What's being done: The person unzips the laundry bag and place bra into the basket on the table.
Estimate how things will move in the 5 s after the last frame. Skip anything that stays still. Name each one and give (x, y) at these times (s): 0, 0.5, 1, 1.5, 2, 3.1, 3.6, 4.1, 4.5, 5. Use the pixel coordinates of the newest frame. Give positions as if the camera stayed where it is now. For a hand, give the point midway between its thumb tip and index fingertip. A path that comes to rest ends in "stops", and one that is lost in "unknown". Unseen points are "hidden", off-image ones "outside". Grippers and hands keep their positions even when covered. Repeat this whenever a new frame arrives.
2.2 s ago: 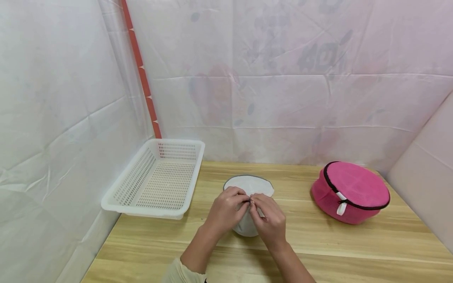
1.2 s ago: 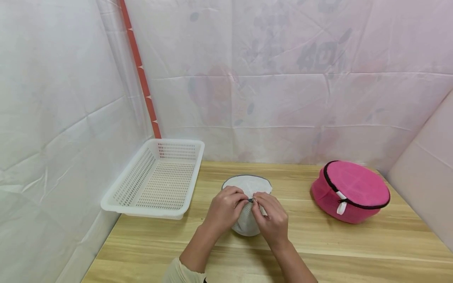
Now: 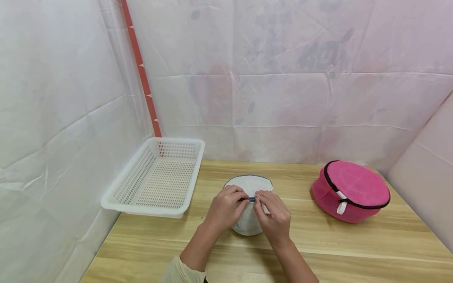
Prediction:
right hand: (265, 200) (262, 202) (265, 200) (270, 197) (272, 196) (273, 192) (264, 197) (265, 198) (272, 194) (283, 192)

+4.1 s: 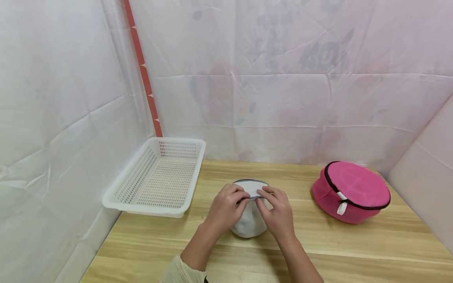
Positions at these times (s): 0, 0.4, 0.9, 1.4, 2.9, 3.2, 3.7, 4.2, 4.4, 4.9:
yellow and black bra: hidden hidden (246, 198) (246, 198) (255, 217) (256, 216) (251, 202) (236, 177) (221, 171) (183, 175)
left hand: (257, 201) (252, 195) (255, 208) (253, 212) (260, 222) (260, 220) (254, 201) (241, 177) (227, 172) (188, 178)
right hand: (265, 198) (272, 194) (283, 193) (279, 195) (273, 197) stops

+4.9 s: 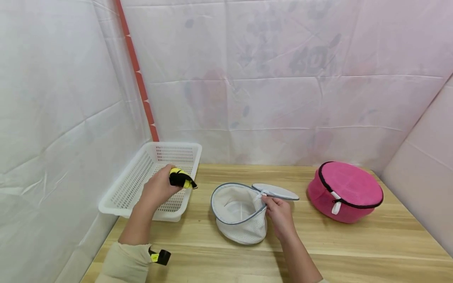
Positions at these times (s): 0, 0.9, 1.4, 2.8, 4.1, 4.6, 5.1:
white mesh laundry bag with blue-gray zipper: (242, 213) (242, 213) (242, 213) (232, 193) (222, 172) stops
yellow and black bra: (180, 178) (169, 203) stops
pink laundry bag with black zipper: (345, 192) (345, 192) (345, 192) (345, 192) (345, 192) (343, 192) (328, 196)
left hand: (185, 182) (173, 203) (171, 196) (238, 217) (225, 184) (228, 183) (227, 187)
right hand: (269, 198) (269, 199) (268, 201) (266, 200) (336, 195) (343, 195) (321, 201)

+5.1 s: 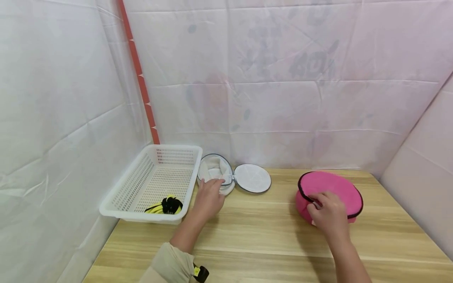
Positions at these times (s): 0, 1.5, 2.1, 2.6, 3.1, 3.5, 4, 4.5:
pink laundry bag with black zipper: (328, 198) (260, 202) (255, 202) (253, 202) stops
left hand: (228, 190) (245, 201) (247, 203) (242, 200) (241, 201) (250, 204) stops
right hand: (322, 203) (253, 206) (251, 205) (254, 206) (257, 208) (256, 210) (257, 209) (255, 206)

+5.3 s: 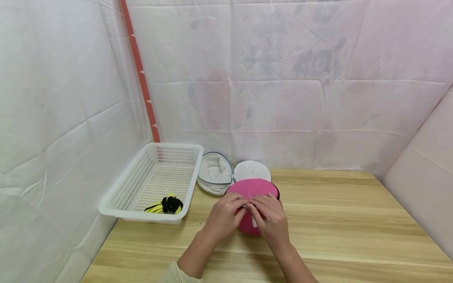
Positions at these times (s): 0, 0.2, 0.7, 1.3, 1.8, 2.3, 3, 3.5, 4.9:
right hand: (255, 206) (256, 205) (259, 204) (260, 205) (263, 202) (268, 201) (261, 205) (258, 207) (268, 201)

